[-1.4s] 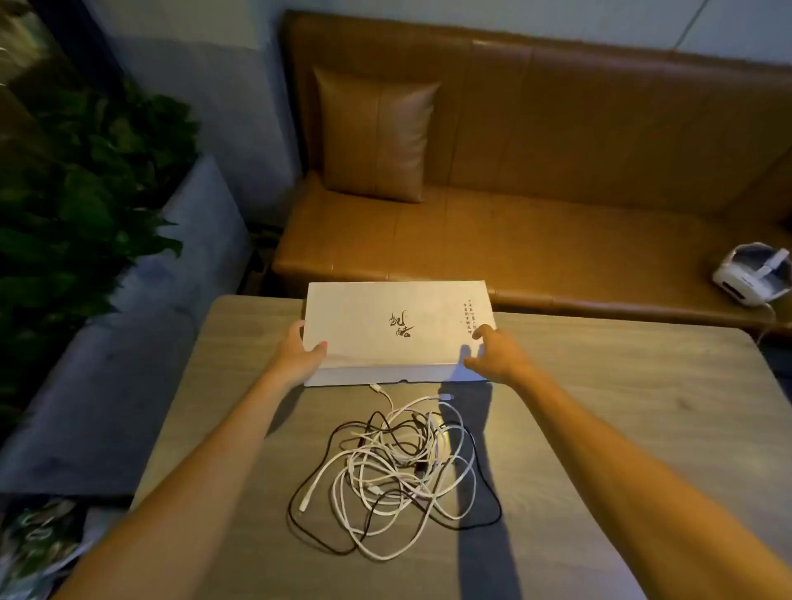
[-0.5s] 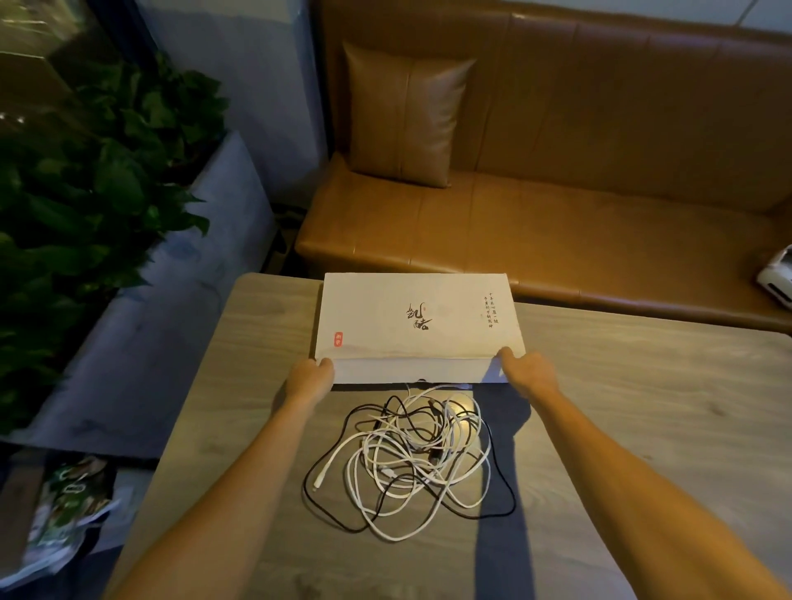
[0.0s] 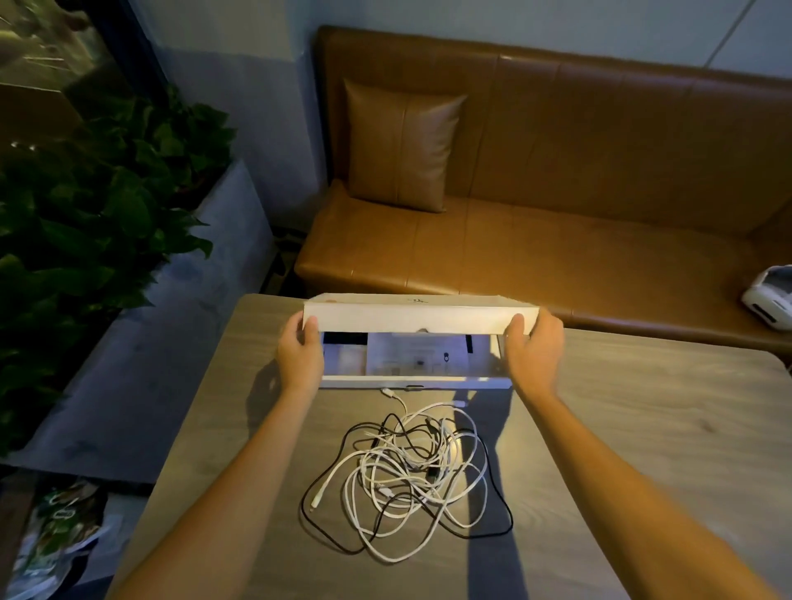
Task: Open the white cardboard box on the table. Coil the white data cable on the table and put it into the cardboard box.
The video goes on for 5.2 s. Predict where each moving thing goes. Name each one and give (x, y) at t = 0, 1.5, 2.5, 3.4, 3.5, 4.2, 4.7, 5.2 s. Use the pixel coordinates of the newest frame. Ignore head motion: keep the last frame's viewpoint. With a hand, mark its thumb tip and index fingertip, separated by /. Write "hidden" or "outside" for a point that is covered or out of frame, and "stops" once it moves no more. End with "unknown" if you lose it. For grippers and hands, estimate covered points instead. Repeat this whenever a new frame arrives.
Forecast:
white cardboard box: (418, 344) (401, 335) stops
thin white data cable: (415, 450) (415, 450) (415, 450) (399, 440) (395, 446) (379, 428) (372, 413) (375, 408)
left hand: (312, 320)/(312, 312) (311, 354)/(310, 342) (378, 443)/(385, 417) (353, 414)/(360, 405) (358, 411)/(364, 418) (356, 436)/(375, 442) (356, 393)/(377, 393) (356, 421)/(378, 438)
right hand: (521, 314)/(523, 321) (470, 348)/(483, 323) (403, 417)/(404, 437) (380, 413)/(382, 400) (377, 413)/(373, 405) (378, 422)/(373, 434) (369, 440)/(366, 446) (386, 414)/(385, 424)

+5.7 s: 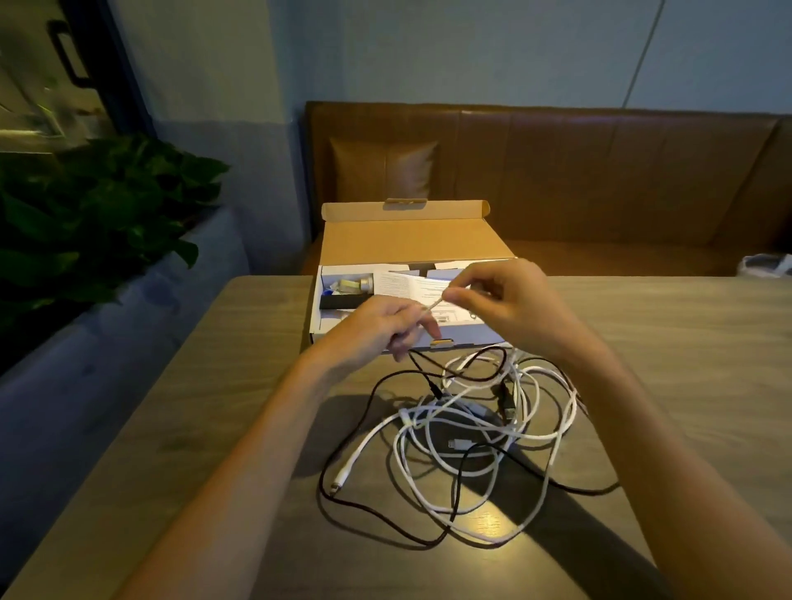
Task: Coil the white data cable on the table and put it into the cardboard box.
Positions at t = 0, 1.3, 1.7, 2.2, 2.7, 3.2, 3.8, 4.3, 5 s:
thin white data cable: (428, 309) (399, 279) (398, 304) (436, 300) (415, 284) (406, 302) (376, 295) (417, 314) (418, 325)
left hand: (419, 298)/(440, 326) (416, 282)/(427, 304) (394, 268)/(398, 316) (442, 293)/(463, 290) (433, 291)/(444, 280) (417, 320)/(421, 325) (392, 327)/(401, 301) (418, 299)/(434, 327) (416, 285)/(414, 311)
right hand: (447, 288)/(447, 294) (415, 352)/(414, 358) (454, 281)/(442, 293) (420, 343)/(414, 351) (423, 323)/(408, 327) (423, 347)/(426, 350) (420, 340)/(422, 330) (433, 305)/(425, 301) (433, 286)/(423, 284)

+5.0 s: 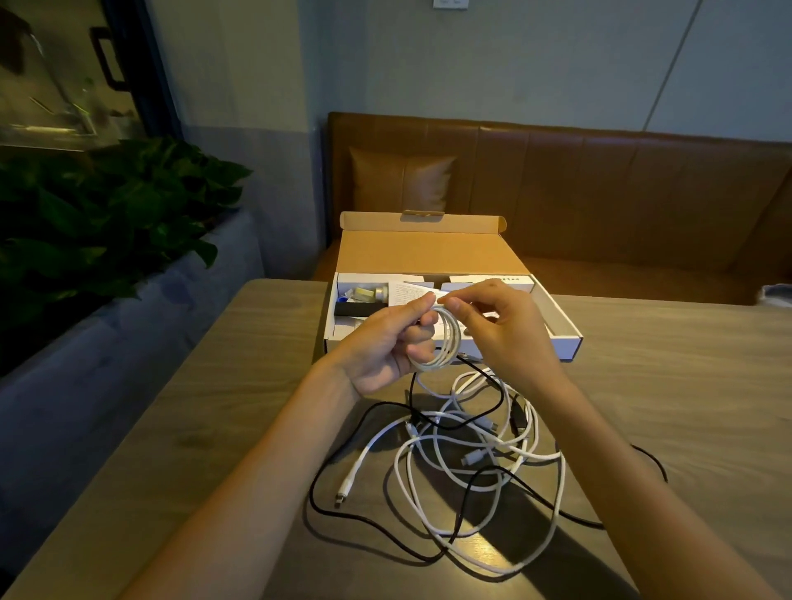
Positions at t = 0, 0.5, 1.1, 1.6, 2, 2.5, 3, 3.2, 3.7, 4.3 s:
thin white data cable: (436, 338) (436, 332) (448, 329) (437, 333) (444, 328) (438, 332) (428, 323) (427, 319) (440, 329) (456, 316)
left hand: (435, 297)/(431, 323) (430, 288)/(433, 320) (439, 297)/(442, 309) (430, 295)/(440, 324) (436, 302)/(453, 298) (425, 316)/(435, 307) (421, 300)/(427, 293) (423, 296)/(431, 287) (437, 304)/(445, 294) (436, 309)/(447, 287)
right hand: (451, 300)/(441, 297) (435, 317)/(431, 297) (455, 310)/(444, 294) (440, 317)/(443, 304) (459, 306)/(463, 303) (442, 324)/(440, 305) (448, 311)/(458, 309) (455, 306)/(461, 304) (448, 318)/(453, 307) (462, 302)/(462, 288)

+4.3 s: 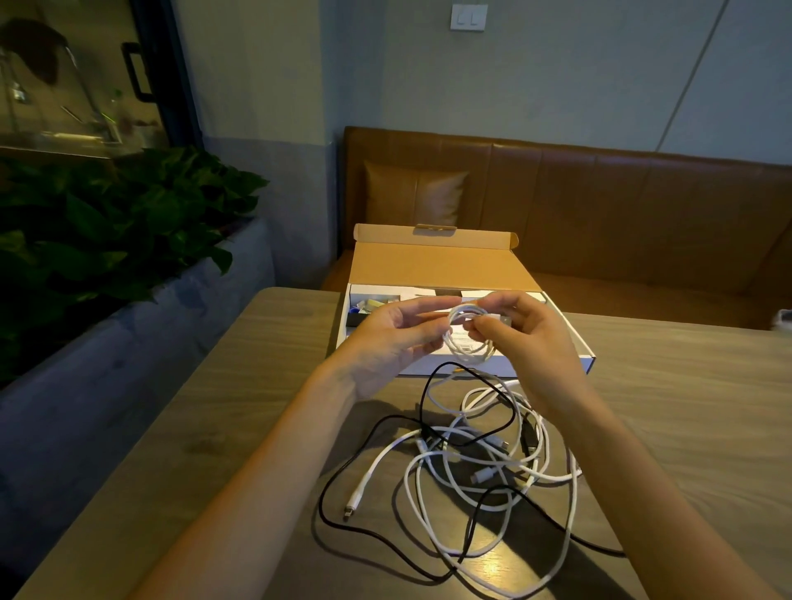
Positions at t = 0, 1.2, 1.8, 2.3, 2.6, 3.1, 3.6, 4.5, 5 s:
thin white data cable: (470, 333) (445, 308) (438, 312) stops
white USB data cable: (488, 495) (488, 495) (488, 495) (488, 495) (488, 495) (480, 471) (476, 413) (454, 376) (486, 377)
left hand: (450, 324)/(461, 303) (432, 299)/(428, 291) (432, 300)/(427, 293) (453, 308)/(459, 307) (462, 353)/(469, 357) (464, 453)/(454, 451) (448, 351)/(440, 378) (407, 317)/(430, 318) (481, 389)/(482, 380)
right hand: (476, 319)/(476, 305) (457, 300)/(461, 293) (449, 304)/(454, 301) (452, 320)/(449, 318) (452, 374)/(453, 370) (481, 378)/(501, 392) (487, 320)/(496, 319) (462, 352)/(459, 345) (479, 307)/(468, 318)

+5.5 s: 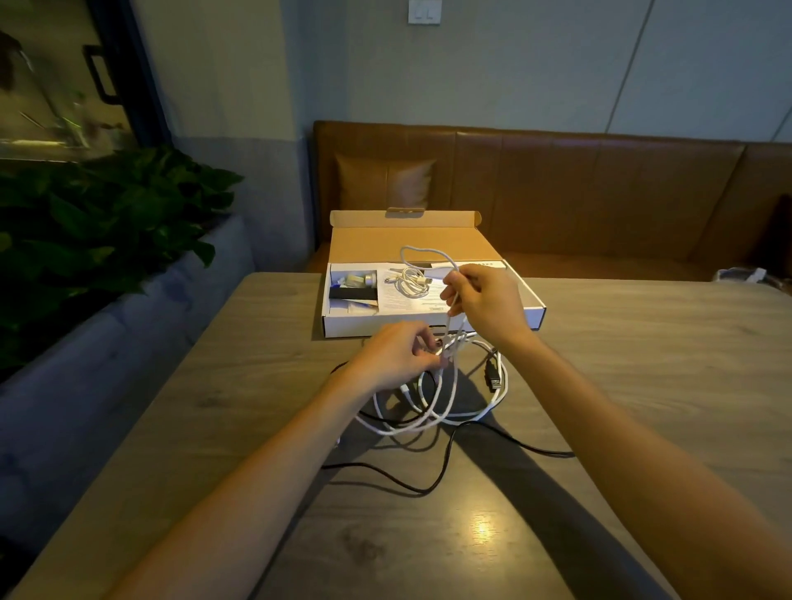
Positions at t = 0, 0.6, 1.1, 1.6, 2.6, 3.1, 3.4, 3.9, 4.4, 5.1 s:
white USB data cable: (448, 322) (435, 312) (427, 298) (412, 315) (414, 309) (406, 294) (409, 273) (392, 277) (407, 292) (400, 277)
left hand: (453, 367)/(444, 356) (428, 321)/(420, 327) (412, 277)/(425, 302) (404, 283)/(417, 301) (414, 298)/(415, 309) (393, 269)/(406, 284) (387, 250)/(409, 251) (389, 254)/(410, 263) (404, 271)/(403, 303) (397, 250)/(413, 256)
right hand: (456, 271)/(446, 279) (460, 257)/(457, 253) (428, 297)/(423, 308) (409, 319)/(408, 319) (414, 317)/(401, 312) (418, 279)/(405, 288) (423, 271)/(401, 278) (388, 315)/(382, 327) (426, 279)/(429, 282) (400, 312)/(389, 313)

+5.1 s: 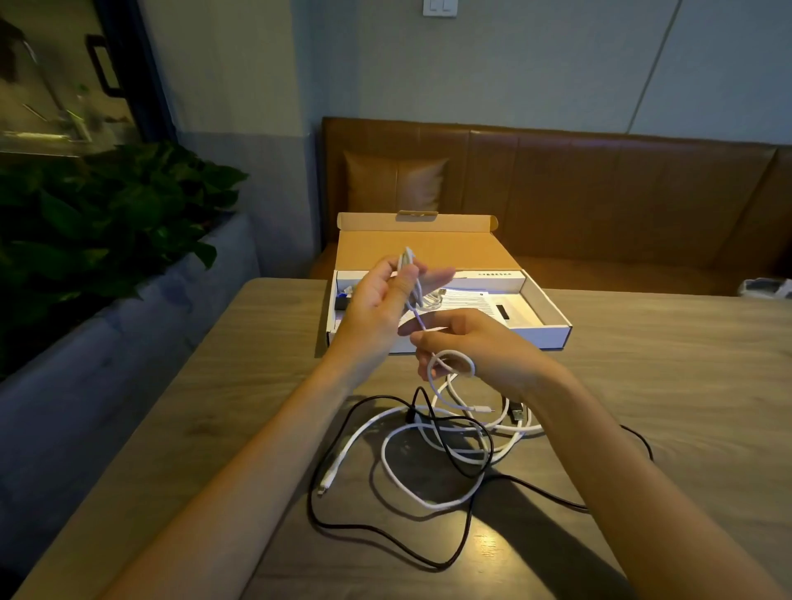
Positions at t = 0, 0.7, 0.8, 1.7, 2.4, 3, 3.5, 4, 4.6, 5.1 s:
white USB data cable: (416, 297) (448, 322) (442, 316) (414, 315) (400, 313) (431, 298) (424, 299) (416, 318) (432, 311) (441, 313)
left hand: (413, 266)/(431, 273) (422, 303)/(421, 318) (422, 299)/(420, 320) (410, 281)/(407, 311) (419, 309)/(401, 337) (411, 279)/(448, 280) (423, 295)/(438, 306) (413, 281)/(428, 297) (426, 286)/(444, 292) (445, 309)/(450, 292)
right hand: (414, 335)/(402, 336) (433, 294)/(419, 317) (419, 324)/(419, 310) (419, 318)/(416, 322) (442, 338)/(436, 316) (427, 320)/(419, 320) (413, 334)/(406, 339) (419, 302)/(424, 300) (434, 295)/(442, 295) (447, 307)/(448, 282)

